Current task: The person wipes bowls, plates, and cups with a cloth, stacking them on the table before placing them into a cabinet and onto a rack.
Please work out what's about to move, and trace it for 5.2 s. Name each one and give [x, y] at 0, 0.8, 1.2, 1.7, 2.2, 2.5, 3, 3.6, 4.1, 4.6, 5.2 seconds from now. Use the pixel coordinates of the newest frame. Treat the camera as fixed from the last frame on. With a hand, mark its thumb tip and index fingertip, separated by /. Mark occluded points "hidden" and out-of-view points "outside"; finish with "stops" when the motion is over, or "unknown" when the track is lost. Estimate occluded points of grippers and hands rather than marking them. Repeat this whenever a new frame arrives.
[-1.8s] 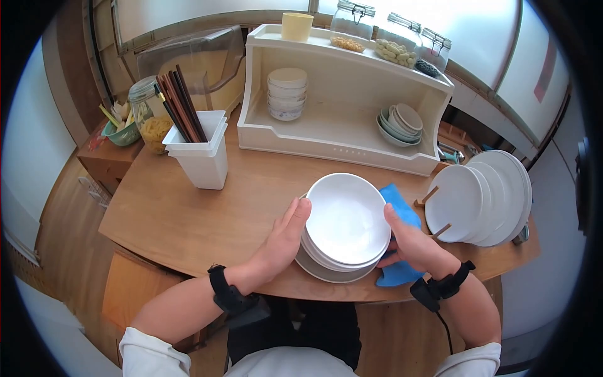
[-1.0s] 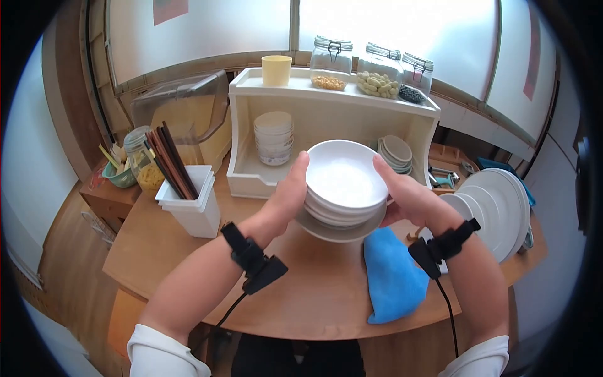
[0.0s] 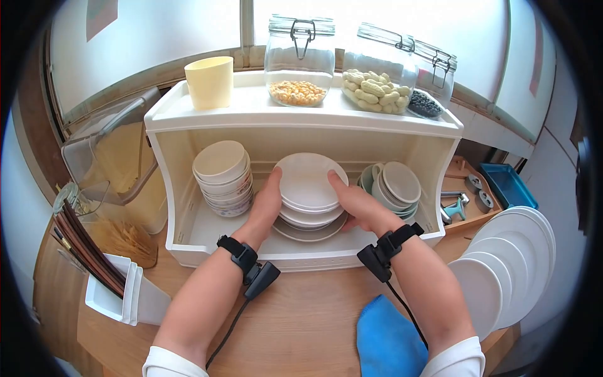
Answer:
small white bowl with green stripes: [400, 184] [400, 184] [400, 184] [400, 184] [399, 181] [399, 178] [399, 180] [424, 210] outside [265, 369] outside
white cup with handle: [383, 189] [383, 189] [383, 189] [383, 189] [385, 188] [384, 185] [384, 187] [398, 217] [305, 370] [251, 370] [272, 366]
light teal bowl: [374, 193] [374, 193] [374, 193] [374, 193] [377, 196] [377, 193] [377, 195] [386, 230] outside outside outside
stacked blue-grey dishes: [384, 220] [384, 220] [384, 220] [384, 220] [371, 214] [372, 210] [371, 211] [379, 270] outside outside outside
left hand: [277, 167]/[278, 175] [279, 207]/[271, 196] outside/[344, 350] [306, 355]/[316, 343] [303, 355]/[313, 344] [305, 357]/[315, 345] [304, 357]/[314, 346] [306, 357]/[316, 344] [244, 362]/[253, 319] [210, 346]/[212, 322] outside/[264, 333]
right hand: [331, 170]/[332, 193] [342, 187]/[351, 194] [396, 221]/[390, 220] [398, 216]/[395, 209] [396, 213]/[394, 202] [394, 212]/[392, 199] [394, 212]/[391, 196] [418, 261]/[413, 234] outside/[347, 353] outside/[297, 352] [308, 376]/[309, 342]

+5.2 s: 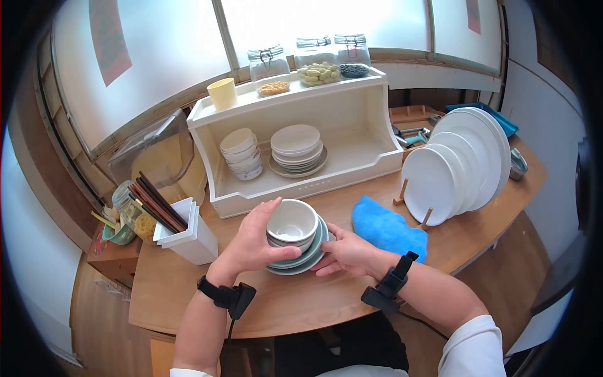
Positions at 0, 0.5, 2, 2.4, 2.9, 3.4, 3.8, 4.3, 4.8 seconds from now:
blue cloth: [388, 232] [379, 241] [400, 264] [333, 302] [366, 303] [357, 296] [354, 320] [362, 306] [341, 297]
small white bowl with green stripes: [292, 222] [287, 215] [309, 297] [320, 315] [328, 316] [330, 320] [324, 318] [333, 315] [326, 312]
light teal bowl: [303, 253] [286, 237] stops
left hand: [296, 250]/[279, 198] [299, 248]/[260, 193] [320, 341]/[287, 283] [334, 355]/[342, 328] [330, 365]/[321, 346] [334, 358]/[320, 343] [310, 348]/[293, 323] [339, 352]/[325, 338] [329, 353]/[307, 337]
right hand: [319, 246]/[316, 229] [381, 248]/[380, 215] [376, 301]/[373, 256] [330, 325]/[317, 300] [324, 321]/[324, 293] [331, 336]/[318, 301] [325, 309]/[323, 283] [322, 319]/[311, 299] [314, 337]/[305, 305]

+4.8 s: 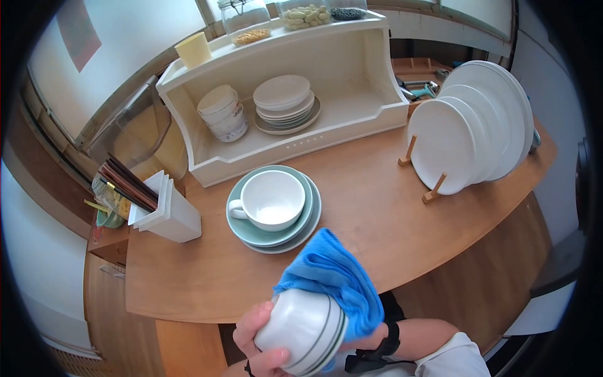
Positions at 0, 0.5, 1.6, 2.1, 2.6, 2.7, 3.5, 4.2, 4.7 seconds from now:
blue cloth: [337, 278] [335, 280] [348, 281] [379, 325] [318, 344] [306, 352] [404, 268] [343, 325] [367, 287]
small white bowl with green stripes: [303, 330] [294, 327] [295, 318] [287, 309] [293, 308] [294, 312] [266, 307] [269, 323] [214, 276]
left hand: [315, 359]/[285, 350] [302, 350]/[262, 336] [258, 317]/[264, 284] [223, 305]/[248, 275] [287, 346]/[264, 297] [291, 351]/[270, 303] [187, 300]/[226, 271] [223, 316]/[245, 285] [187, 269]/[196, 256]
right hand: [301, 335]/[290, 296] [299, 318]/[303, 265] [314, 337]/[305, 260] [327, 295]/[315, 288] [289, 339]/[286, 317] [273, 367]/[254, 337] [450, 283]/[423, 249] [304, 352]/[312, 314] [350, 320]/[345, 299]

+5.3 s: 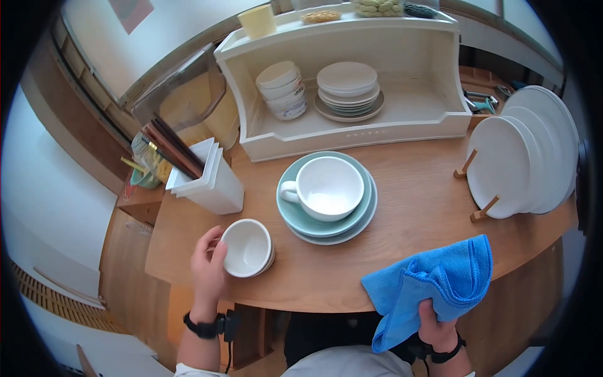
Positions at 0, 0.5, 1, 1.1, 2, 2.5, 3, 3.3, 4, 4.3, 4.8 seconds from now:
blue cloth: [432, 286] [431, 286] [422, 289] [421, 289] [387, 324] [409, 322] [399, 294] [373, 351] [396, 314] [337, 327] [419, 281]
white cup with handle: [329, 188] [329, 188] [328, 187] [327, 189] [357, 288] [373, 354] [385, 351] outside [340, 338] [330, 325] [314, 304]
left hand: [223, 243]/[218, 229] [293, 195]/[292, 173] [291, 194]/[294, 184] [289, 197]/[293, 187] [386, 374]/[406, 296] [384, 370]/[399, 331] outside/[365, 369] outside/[344, 355] [335, 348]/[321, 322] [330, 321]/[337, 295] [288, 313]/[282, 264]
right hand: [423, 303]/[425, 283] [418, 306]/[425, 285] [411, 307]/[412, 294] [410, 308]/[413, 293] [387, 310]/[405, 294] [394, 311]/[415, 279] [390, 302]/[364, 297] [368, 354]/[369, 326] [343, 328]/[360, 286] [354, 328]/[359, 298] [404, 311]/[412, 281]

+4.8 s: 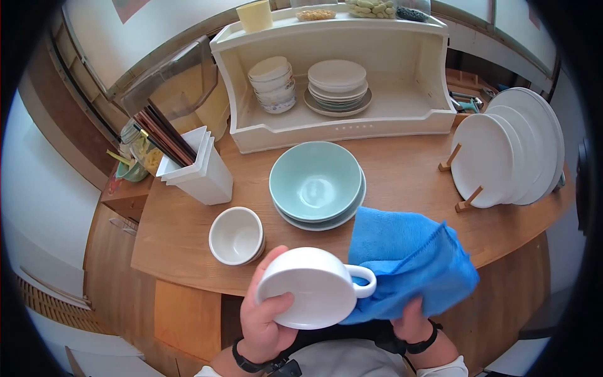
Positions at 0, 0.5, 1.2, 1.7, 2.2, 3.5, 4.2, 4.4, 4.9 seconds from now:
blue cloth: [410, 264] [405, 239] [362, 302] [377, 299] [365, 330] [372, 336] [400, 290] [419, 309] [322, 355]
white cup with handle: [309, 288] [340, 303] [321, 309] [341, 326] [327, 342] [333, 348] [297, 299] [306, 292] [319, 298]
left hand: [286, 296]/[276, 248] [320, 314]/[307, 271] [343, 344]/[306, 277] [350, 353]/[333, 306] outside/[326, 356] [339, 372]/[325, 363] [239, 292]/[282, 266] [261, 293]/[287, 260] [334, 342]/[310, 275]
right hand: [398, 293]/[403, 265] [411, 234]/[380, 226] [338, 319]/[360, 279] [350, 319]/[348, 272] [353, 335]/[351, 294] [353, 324]/[355, 299] [395, 303]/[385, 276] [383, 305]/[369, 290] [307, 353]/[302, 319]

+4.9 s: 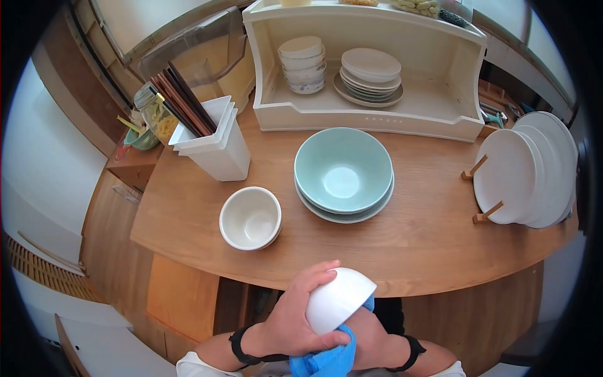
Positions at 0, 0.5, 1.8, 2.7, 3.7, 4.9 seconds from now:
blue cloth: [330, 356] [444, 317] [330, 360] [398, 322] [390, 323] [414, 320]
white cup with handle: [339, 298] [319, 276] [342, 294] [178, 224] [204, 216] [188, 213]
left hand: [347, 345]/[332, 272] [265, 275]/[295, 233] [351, 342]/[332, 266] [156, 227]/[165, 218] [181, 206]/[189, 205] [299, 140]/[286, 140]
right hand: [315, 353]/[314, 317] [352, 351]/[348, 330] [320, 344]/[317, 310] [381, 325]/[389, 308] [373, 325]/[382, 310] [414, 321]/[419, 296]

